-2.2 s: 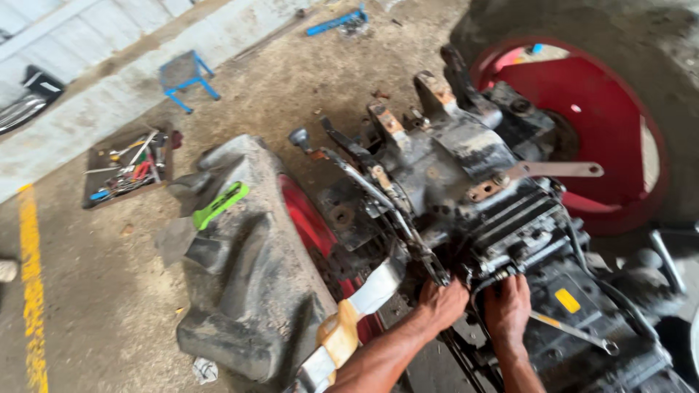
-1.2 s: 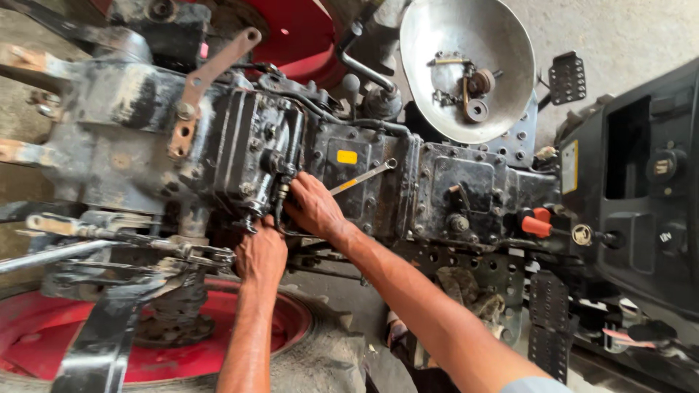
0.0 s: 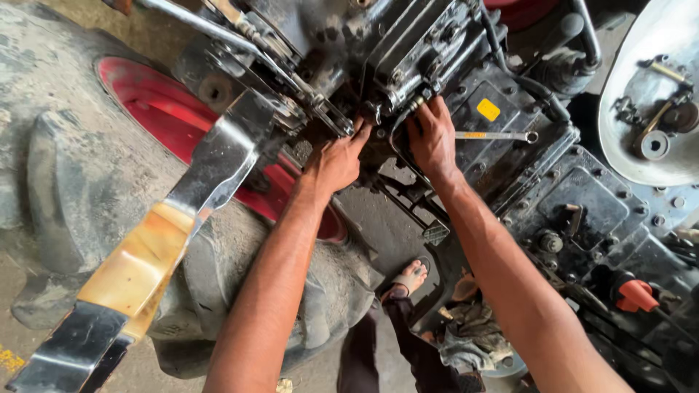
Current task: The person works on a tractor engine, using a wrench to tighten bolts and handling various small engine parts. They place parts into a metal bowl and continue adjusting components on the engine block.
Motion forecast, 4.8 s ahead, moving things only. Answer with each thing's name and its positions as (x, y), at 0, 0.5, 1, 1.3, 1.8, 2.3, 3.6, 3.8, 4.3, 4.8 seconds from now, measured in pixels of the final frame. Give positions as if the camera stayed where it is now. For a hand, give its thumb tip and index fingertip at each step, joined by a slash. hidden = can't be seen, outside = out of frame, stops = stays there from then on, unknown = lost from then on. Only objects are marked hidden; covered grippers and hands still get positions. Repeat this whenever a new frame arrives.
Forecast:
silver combination wrench: (489, 135) (489, 135) (489, 135) (489, 135) (489, 135) (489, 135) (489, 135) (489, 135) (483, 156) (493, 138)
left hand: (347, 157)/(367, 121) (355, 157)/(368, 117) (344, 160)/(367, 140) (321, 151)/(317, 152) (343, 156)/(354, 148) (356, 145)/(376, 112) (369, 166)/(391, 124) (356, 165)/(374, 122) (356, 171)/(378, 130) (358, 172)/(376, 133)
right hand: (409, 121)/(412, 101) (407, 117)/(410, 101) (406, 112)/(406, 100) (407, 115)/(408, 98) (410, 110)/(412, 96) (419, 95)/(419, 91) (609, 256)/(639, 255) (589, 236)/(598, 217) (467, 162)/(469, 144) (451, 127)/(449, 123)

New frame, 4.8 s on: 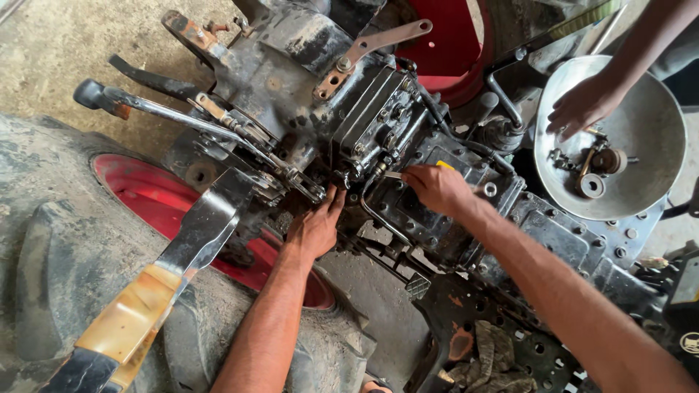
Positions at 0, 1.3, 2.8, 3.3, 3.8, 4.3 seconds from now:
silver combination wrench: (439, 182) (408, 218) (434, 188) (399, 229) (435, 160) (398, 223)
right hand: (402, 176)/(402, 173) (396, 190)/(391, 196) (405, 176)/(395, 178) (386, 207)/(380, 194) (404, 164)/(396, 167) (386, 195)/(379, 202)

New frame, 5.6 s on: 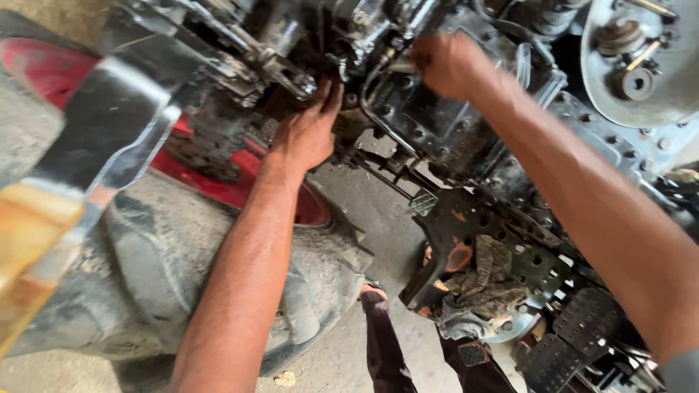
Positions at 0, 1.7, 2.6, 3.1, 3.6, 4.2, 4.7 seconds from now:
silver combination wrench: (459, 69) (447, 125) (395, 132) (452, 35) (431, 101) (410, 119) (452, 52)
right hand: (420, 59)/(411, 56) (394, 99)/(390, 104) (395, 99)/(385, 99) (413, 45)/(405, 43) (406, 70)/(399, 83) (401, 89)/(386, 94) (402, 53)/(402, 61)

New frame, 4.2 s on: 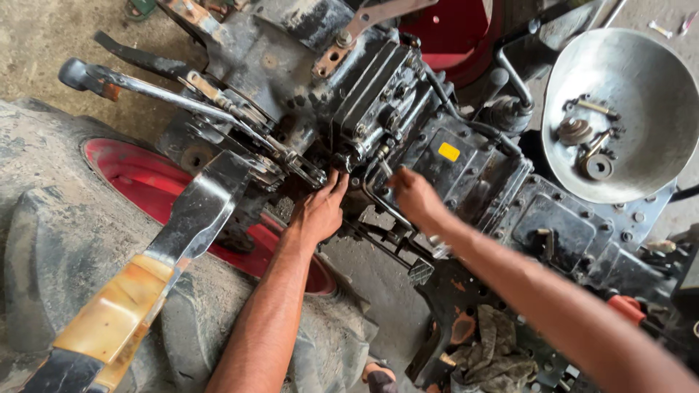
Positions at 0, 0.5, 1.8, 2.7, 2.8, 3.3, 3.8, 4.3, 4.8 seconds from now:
silver combination wrench: (411, 204) (443, 149) (440, 146) (397, 213) (405, 206) (440, 141) (423, 202) (440, 137) (404, 212)
right hand: (401, 180)/(389, 182) (401, 151)/(401, 155) (403, 148)/(396, 151) (387, 179)/(377, 189) (397, 178)/(386, 185) (401, 147)/(399, 152) (401, 173)/(392, 179) (402, 146)/(401, 146) (397, 183)/(388, 190)

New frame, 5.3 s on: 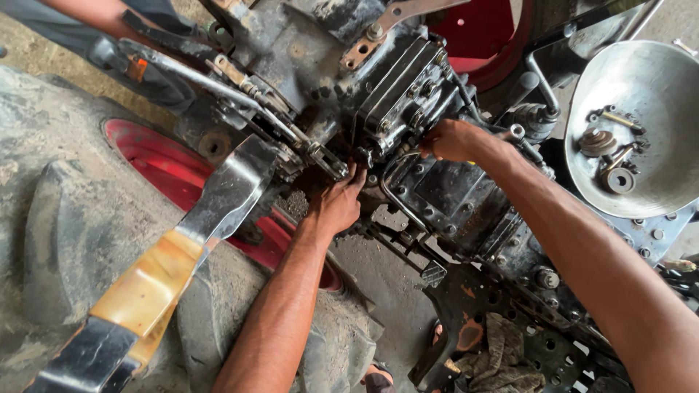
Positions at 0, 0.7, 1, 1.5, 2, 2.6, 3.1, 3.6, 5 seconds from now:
silver combination wrench: (464, 143) (448, 192) (456, 140) (450, 187) (459, 165) (461, 154) (419, 206) (454, 155) (446, 180)
right hand: (425, 148)/(423, 154) (419, 168)/(410, 176) (421, 150)/(418, 154) (422, 163)/(414, 171) (420, 162)/(419, 168) (415, 152)/(413, 155) (413, 176)/(402, 170) (419, 148)/(414, 149) (418, 165)/(410, 167)

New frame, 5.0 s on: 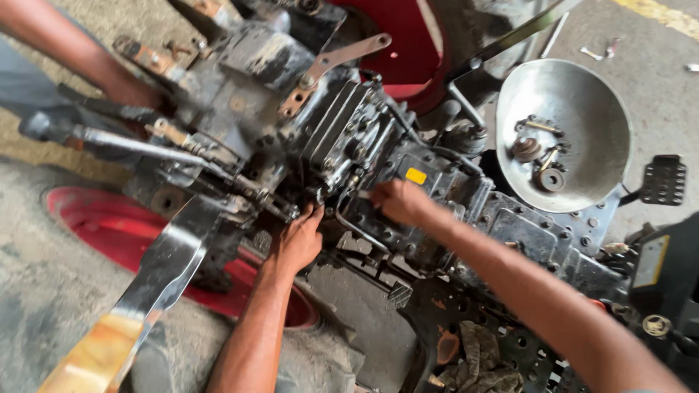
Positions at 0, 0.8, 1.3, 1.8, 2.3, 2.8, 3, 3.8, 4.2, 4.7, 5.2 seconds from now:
silver combination wrench: (406, 204) (405, 158) (395, 227) (408, 200) (412, 196) (403, 206) (381, 230) (412, 180) (410, 219) (412, 194) (413, 179)
right hand: (377, 194)/(371, 196) (367, 182)/(389, 180) (374, 207)/(377, 223) (360, 194)/(366, 195) (367, 186)/(372, 196) (373, 200)/(377, 206) (369, 212)/(369, 227) (378, 184)/(382, 188) (379, 205)/(395, 216) (380, 188)/(384, 193) (380, 187)/(391, 189)

